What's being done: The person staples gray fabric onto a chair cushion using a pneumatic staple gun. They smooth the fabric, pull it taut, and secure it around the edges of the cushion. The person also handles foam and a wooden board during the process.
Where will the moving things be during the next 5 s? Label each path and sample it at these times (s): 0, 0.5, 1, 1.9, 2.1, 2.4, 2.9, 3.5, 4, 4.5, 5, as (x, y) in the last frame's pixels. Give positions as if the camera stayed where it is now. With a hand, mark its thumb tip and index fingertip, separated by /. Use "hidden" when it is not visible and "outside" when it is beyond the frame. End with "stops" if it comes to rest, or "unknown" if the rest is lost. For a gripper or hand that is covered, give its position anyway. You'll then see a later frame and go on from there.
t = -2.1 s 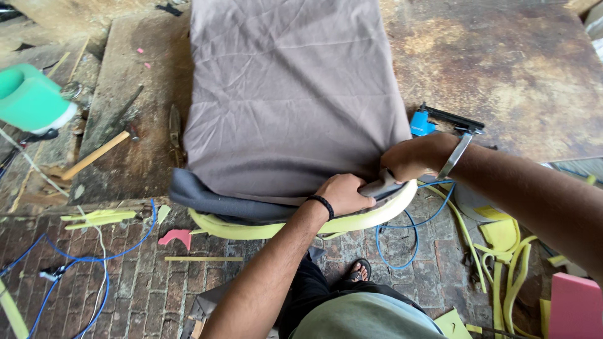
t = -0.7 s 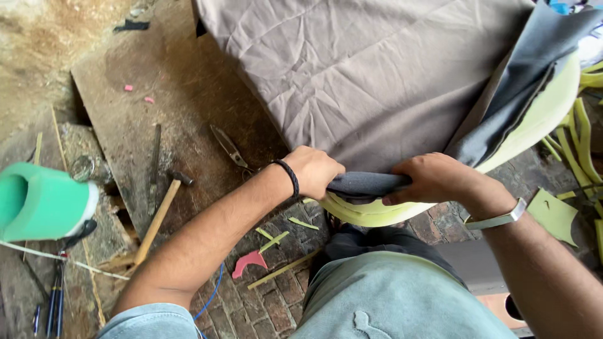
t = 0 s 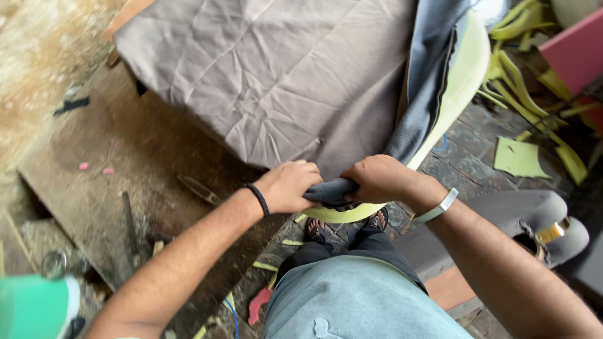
gray fabric cover: (287, 85) (273, 66) (270, 74) (278, 75) (282, 60) (280, 75) (293, 55) (306, 41) (317, 31) (316, 35) (309, 35)
foam-padded wooden panel: (297, 89) (288, 64) (283, 66) (298, 57) stops
left hand: (312, 199)/(313, 188) (319, 197)/(328, 192) (317, 208)/(317, 207) (275, 219)/(276, 219) (333, 177)/(351, 163) (415, 133)/(415, 108) (423, 83)/(428, 31) (448, 58)/(452, 23) (436, 49)/(442, 38) (432, 25)/(442, 18) (451, 34)/(442, 31)
right hand: (349, 199)/(350, 186) (356, 212)/(362, 195) (364, 218)/(356, 204) (392, 196)/(404, 188) (392, 162)/(418, 138) (440, 132)/(435, 125) (429, 111)/(463, 95) (482, 64)/(465, 67) (479, 68)/(486, 55) (457, 65)/(464, 69) (479, 56)/(479, 58)

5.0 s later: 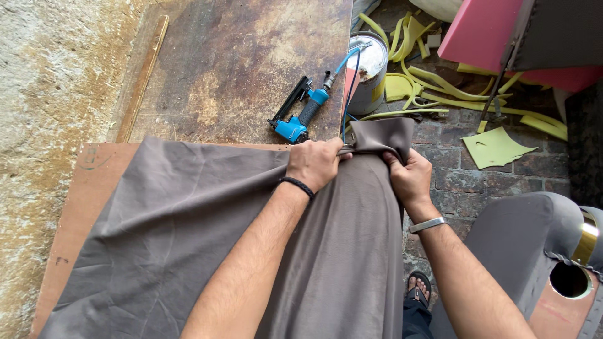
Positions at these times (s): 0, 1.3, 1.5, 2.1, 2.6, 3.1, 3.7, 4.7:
gray fabric cover: (217, 235) (247, 254) (250, 250) (240, 248) (262, 246) (254, 243) (270, 270) (260, 301)
left hand: (347, 152)/(337, 152) (381, 255)/(363, 222) (324, 279)/(288, 257) (283, 246)/(279, 253) (287, 306)/(272, 300) outside outside outside
right hand: (386, 151)/(388, 149) (362, 129)/(364, 137) (365, 133)/(364, 138) (406, 209)/(398, 215) (399, 203)/(398, 193) (342, 278)/(306, 274) outside outside

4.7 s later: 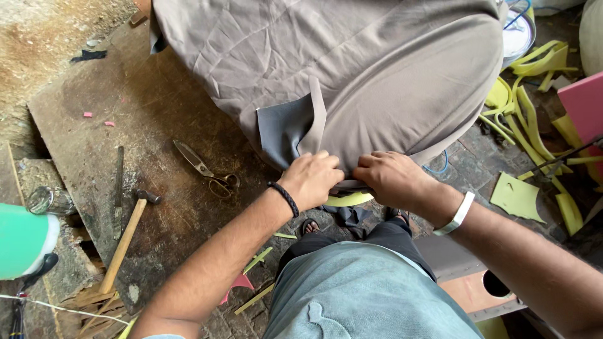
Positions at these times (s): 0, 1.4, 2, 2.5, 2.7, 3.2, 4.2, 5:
gray fabric cover: (334, 75) (347, 74) (347, 49) (337, 52) (335, 50) (334, 62) (327, 71) (330, 55)
left hand: (327, 181)/(333, 180) (290, 203)/(296, 206) (292, 192)/(287, 182) (270, 140)/(263, 148) (260, 141)/(255, 146) (236, 140)/(229, 144) (201, 114)/(195, 122) (449, 65)/(422, 43)
right hand: (369, 191)/(359, 178) (394, 201)/(378, 196) (344, 184)/(312, 165) (285, 143)/(261, 124) (285, 135)/(267, 117) (374, 116)/(355, 99) outside outside

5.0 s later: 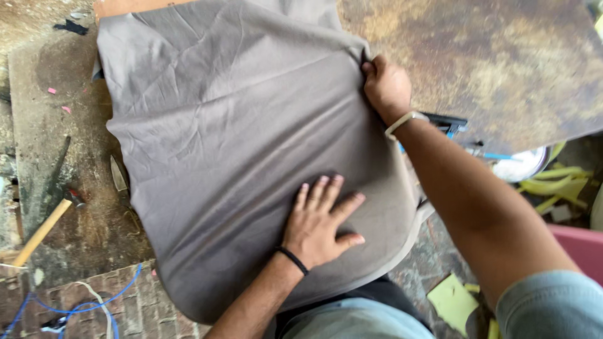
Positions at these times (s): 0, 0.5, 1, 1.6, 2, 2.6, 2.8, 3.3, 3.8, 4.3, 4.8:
gray fabric cover: (264, 151) (270, 135) (259, 99) (228, 145) (243, 91) (249, 52) (245, 53) (249, 80) (223, 68) (244, 120) (217, 176)
foam-padded wooden panel: (264, 146) (264, 146) (264, 146) (264, 146) (264, 146) (264, 146) (264, 146) (264, 146) (264, 146) (244, 119) (217, 176)
left hand: (356, 229)/(349, 188) (254, 125)/(236, 96) (141, 63)/(117, 69) (107, 63)/(142, 87) (89, 17)/(86, 6) outside/(92, 10) (95, 0)/(88, 14) (239, 7)/outside (313, 4)/outside (334, 95)/(315, 65) (242, 212)/(224, 184)
right hand: (366, 66)/(374, 69) (335, 36)/(345, 27) outside (259, 99)/(277, 62) outside outside outside outside (352, 35)/(353, 40) (370, 121)/(356, 133) (296, 228)/(293, 237)

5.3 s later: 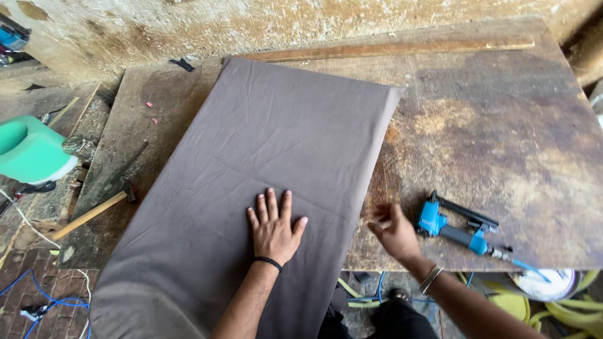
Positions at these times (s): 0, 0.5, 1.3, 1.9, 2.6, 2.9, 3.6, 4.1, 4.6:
gray fabric cover: (254, 193) (258, 203) (271, 190) (272, 188) (265, 174) (253, 173) (267, 152) stops
foam-padded wooden panel: (254, 193) (267, 153) stops
left hand: (304, 218)/(285, 191) (376, 177)/(344, 144) (371, 175)/(346, 140) (335, 177)/(302, 170) (380, 108)/(370, 88) (379, 104)/(368, 87) (355, 89)/(355, 94) (358, 85)/(360, 85) (384, 107)/(373, 105)
right hand: (368, 222)/(377, 209) (393, 102)/(381, 103) (386, 109)/(372, 112) (389, 110)/(378, 109) (399, 99)/(384, 111) (387, 86)/(378, 89) (396, 90)/(388, 95) (393, 83)/(387, 95) (393, 94)/(389, 106)

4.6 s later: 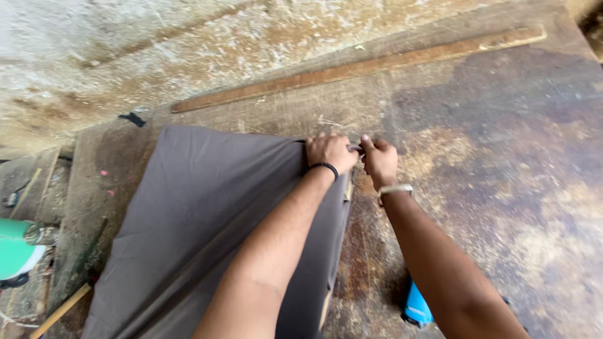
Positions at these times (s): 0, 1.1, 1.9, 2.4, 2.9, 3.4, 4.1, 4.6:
gray fabric cover: (217, 235) (212, 238) (216, 240) (214, 240) (205, 291) (234, 278) (232, 269) (314, 251)
foam-padded wooden panel: (221, 235) (221, 235) (221, 235) (221, 235) (221, 235) (242, 270) (235, 261) (314, 255)
blue pneumatic staple gun: (417, 306) (389, 212) (379, 193) (387, 204) (438, 281) outside outside outside
left hand: (355, 152)/(344, 147) (347, 143)/(336, 137) (343, 146)/(336, 143) (342, 146)/(335, 143) (322, 189)/(296, 169) outside outside outside
right hand: (363, 137)/(360, 150) (390, 199)/(382, 200) (378, 179)/(365, 183) (384, 190)/(372, 196) (417, 265)/(407, 266) outside outside outside

